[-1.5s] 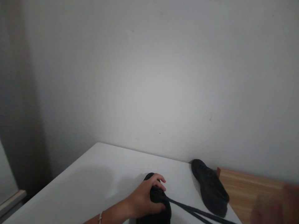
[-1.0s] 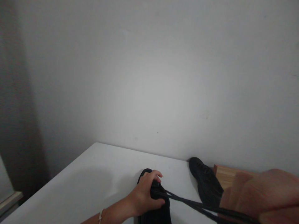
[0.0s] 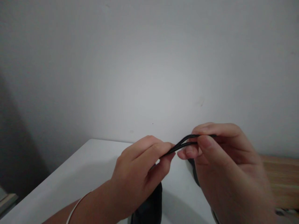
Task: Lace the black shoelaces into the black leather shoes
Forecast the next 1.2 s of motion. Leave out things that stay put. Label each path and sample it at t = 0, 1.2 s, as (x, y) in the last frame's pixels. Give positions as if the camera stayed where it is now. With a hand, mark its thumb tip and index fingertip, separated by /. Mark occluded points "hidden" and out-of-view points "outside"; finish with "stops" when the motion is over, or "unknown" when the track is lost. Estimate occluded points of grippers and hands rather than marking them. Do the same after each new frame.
black shoelace: (179, 145) (150, 171)
left hand: (170, 153)/(176, 157) (103, 147)/(107, 154)
right hand: (197, 136)/(203, 135) (211, 183)/(210, 181)

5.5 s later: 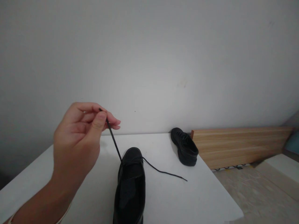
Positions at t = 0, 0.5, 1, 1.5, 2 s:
left hand: (105, 114)/(101, 111) (114, 114)/(111, 112) (109, 143)/(109, 145) (108, 156)/(108, 160) (109, 159)/(110, 164)

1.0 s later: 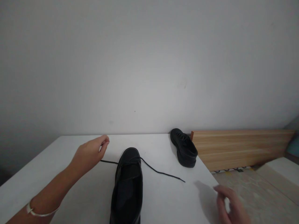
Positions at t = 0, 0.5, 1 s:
left hand: (108, 142)/(107, 145) (106, 156)/(107, 160) (107, 159)/(108, 163)
right hand: (215, 198)/(213, 192) (171, 170)/(173, 173) (185, 151)/(186, 149)

